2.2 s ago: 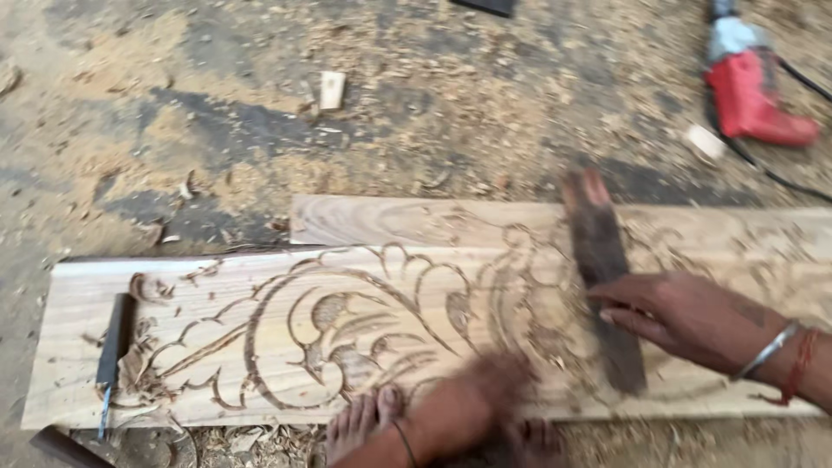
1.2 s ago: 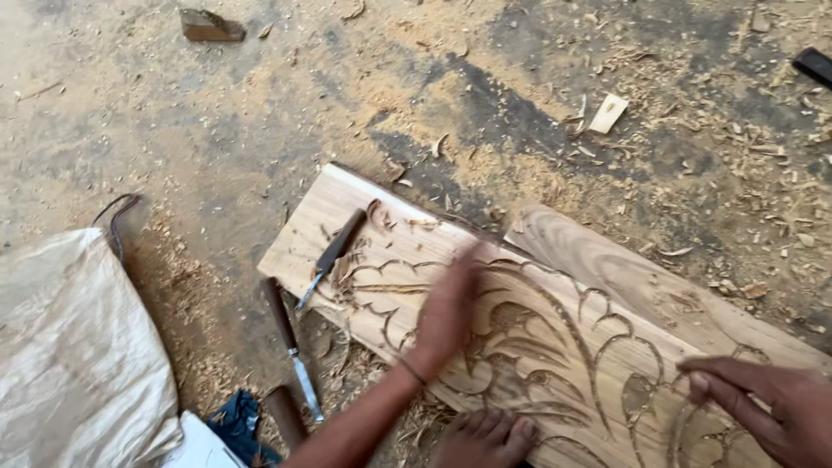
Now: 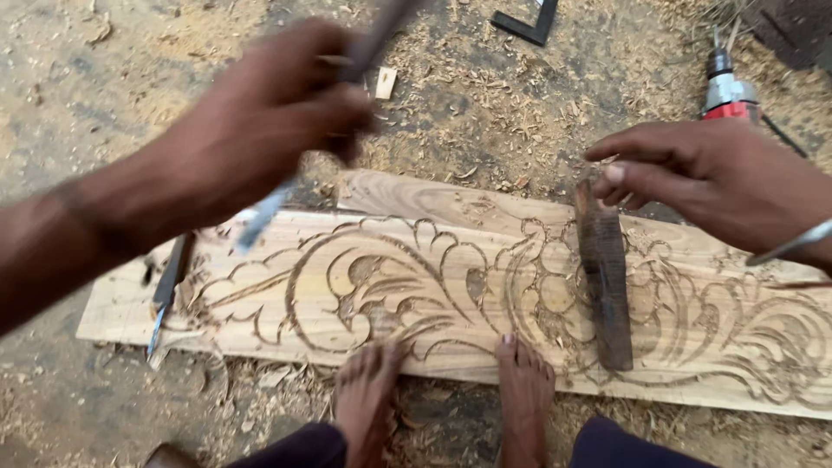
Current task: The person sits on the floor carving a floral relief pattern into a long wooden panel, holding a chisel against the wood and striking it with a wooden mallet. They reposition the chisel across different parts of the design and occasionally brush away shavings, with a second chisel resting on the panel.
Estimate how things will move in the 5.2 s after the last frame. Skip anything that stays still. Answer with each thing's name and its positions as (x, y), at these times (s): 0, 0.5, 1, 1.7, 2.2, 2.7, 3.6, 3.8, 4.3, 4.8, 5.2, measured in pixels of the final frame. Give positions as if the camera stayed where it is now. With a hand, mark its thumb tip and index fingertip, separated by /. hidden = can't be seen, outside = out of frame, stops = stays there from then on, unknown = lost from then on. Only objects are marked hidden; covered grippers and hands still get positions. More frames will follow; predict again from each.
long chisel with round brown handle: (325, 117) (560, 203) (569, 233) (563, 227) (541, 174) (562, 254) (530, 272) (579, 275) (567, 286) (552, 325) (554, 300)
left hand: (395, 403)/(400, 307) (579, 210)/(575, 213) (595, 237)/(585, 249) (588, 234)/(588, 239) (573, 174)/(570, 174) (587, 260)/(580, 259) (435, 291)/(431, 265) (434, 292)/(432, 267) (466, 312)/(478, 293) (484, 320)/(489, 301) (454, 330)/(461, 288)
right hand: (618, 181)/(601, 163) (596, 203)/(581, 200) (637, 181)/(606, 179) (614, 150)/(588, 150) (592, 158)/(581, 137) (601, 258)/(592, 246) (602, 290)/(583, 281) (642, 313)/(614, 297) (634, 292)/(598, 307) (594, 351)/(582, 348) (604, 317)/(588, 301)

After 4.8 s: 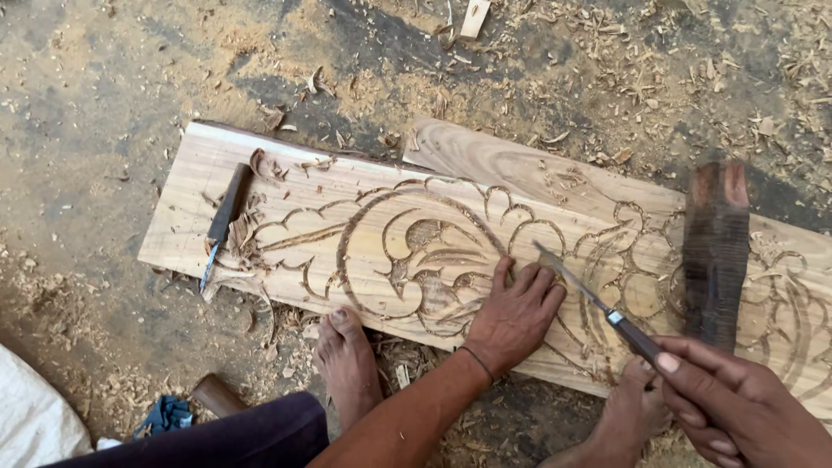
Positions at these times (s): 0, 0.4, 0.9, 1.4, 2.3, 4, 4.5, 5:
dark wooden mallet bar: (714, 286) (714, 286) (714, 286) (714, 286) (723, 267) hidden hidden hidden
long chisel with round brown handle: (624, 326) (637, 300) (491, 276) (492, 251) (300, 259) (292, 263) (327, 234) (316, 245)
left hand: (546, 308)/(555, 288) (509, 312)/(525, 269) (377, 257)/(369, 228) (528, 268)/(521, 256) (282, 229)/(296, 233) (284, 237)/(293, 234) (323, 208)/(329, 202) (313, 221)/(323, 220)
right hand: (673, 365)/(655, 358) (700, 333)/(680, 309) (533, 284)/(528, 265) (638, 211)/(640, 189) (677, 254)/(679, 265) unknown

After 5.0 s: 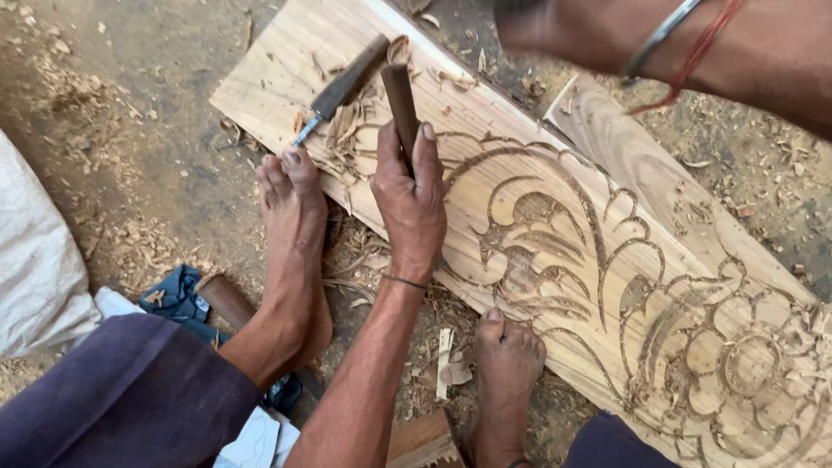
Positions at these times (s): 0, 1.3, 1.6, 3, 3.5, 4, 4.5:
dark wooden mallet bar: hidden (476, 64) (467, 46) (461, 65) (446, 78) (463, 83) (454, 89)
long chisel with round brown handle: (413, 162) (386, 212) (379, 215) (389, 208) (386, 233) (390, 241) (390, 247)
left hand: (427, 134)/(429, 137) (381, 171)/(394, 190) (374, 176)/(395, 207) (392, 171)/(410, 209) (372, 194)/(397, 225) (373, 207)/(405, 236) (361, 215)/(393, 242)

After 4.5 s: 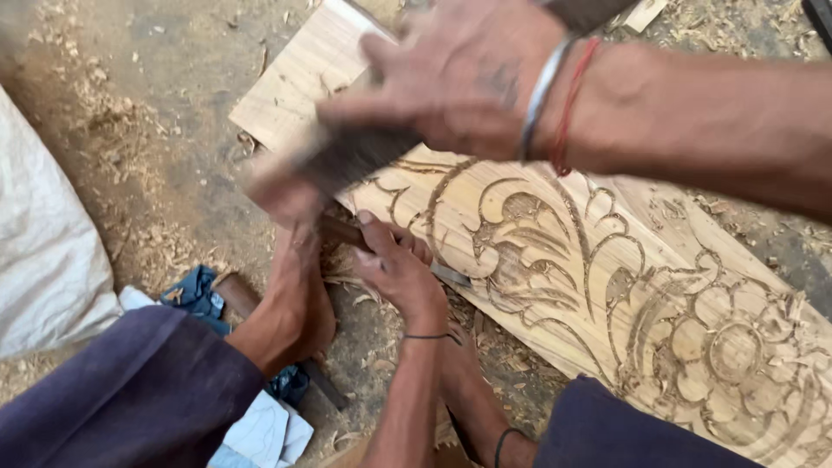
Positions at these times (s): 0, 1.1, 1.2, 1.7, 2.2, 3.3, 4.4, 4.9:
dark wooden mallet bar: (435, 104) (445, 87) (431, 69) (413, 103) (412, 111) (460, 103) (436, 121) (450, 125)
long chisel with round brown handle: (387, 250) (387, 226) (385, 226) (383, 244) (379, 248) (390, 257) (390, 263) (394, 271)
left hand: (360, 220)/(390, 245) (375, 190)/(399, 227) (373, 190)/(398, 226) (360, 213)/(389, 242) (362, 217)/(393, 250) (373, 233)/(404, 257) (359, 238)/(395, 259) (376, 246)/(405, 266)
right hand: (414, 119)/(341, 97) (421, 94)/(337, 72) (415, 101)/(338, 58) (399, 124)/(311, 89) (417, 151)/(325, 49) (385, 135)/(303, 133) (432, 178)/(353, 81) (387, 155)/(309, 158)

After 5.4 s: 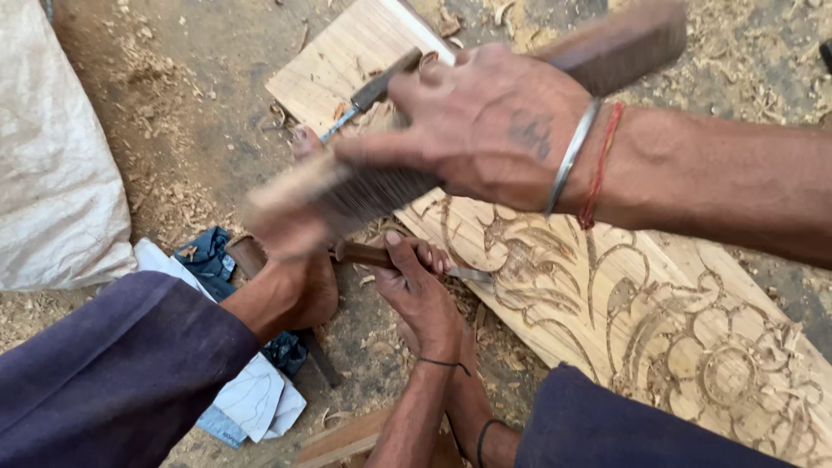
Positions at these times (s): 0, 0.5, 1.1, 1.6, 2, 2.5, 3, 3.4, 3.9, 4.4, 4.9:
dark wooden mallet bar: (468, 130) (471, 127) (515, 143) (491, 120) (443, 141) (480, 138) (564, 126) (657, 267) (630, 291) (630, 291) (636, 297)
long chisel with round brown handle: (413, 263) (417, 227) (398, 246) (408, 250) (405, 257) (413, 258) (430, 211) (447, 197) (437, 208) (447, 206) (474, 194)
left hand: (392, 240)/(418, 259) (382, 212)/(403, 231) (376, 214)/(389, 241) (382, 220)/(398, 245) (383, 229)/(406, 256) (392, 231)/(411, 253) (420, 182)/(433, 212) (451, 170)/(444, 187) (450, 155)/(435, 188) (446, 168)/(442, 177) (494, 176)/(487, 175)
right hand: (420, 149)/(357, 146) (464, 172)/(385, 75) (496, 186)/(433, 82) (422, 137)/(371, 123) (412, 126)/(343, 116) (426, 152)/(371, 143) (544, 173)/(508, 68) (622, 290)/(666, 220) (456, 304)/(455, 277) (496, 350)/(489, 318) (613, 314)/(658, 276)

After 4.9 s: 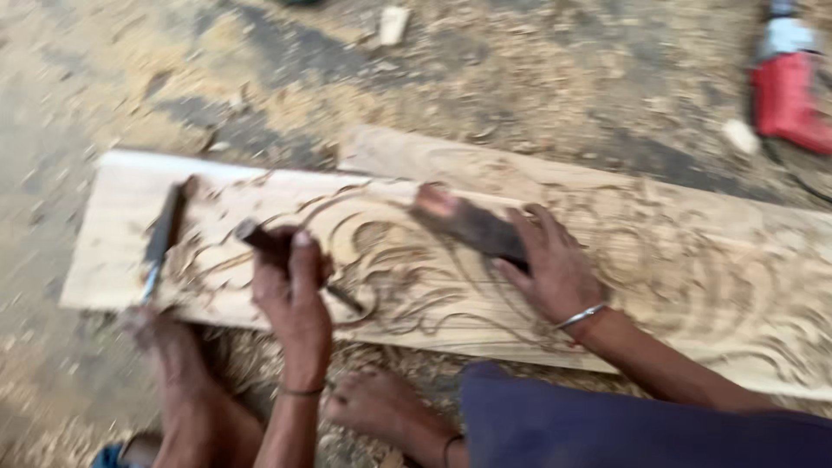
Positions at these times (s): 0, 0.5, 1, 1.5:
dark wooden mallet bar: (507, 243) (518, 246) (521, 250) (507, 130)
long chisel with round brown handle: (299, 266) (325, 244) (381, 232) (406, 216)
left hand: (299, 245)/(304, 241) (337, 209)/(344, 208) (401, 215)/(397, 199) (425, 204)/(418, 190)
right hand: (500, 269)/(510, 215) (498, 267)/(520, 220) (501, 269)/(524, 224) (495, 171)/(489, 109)

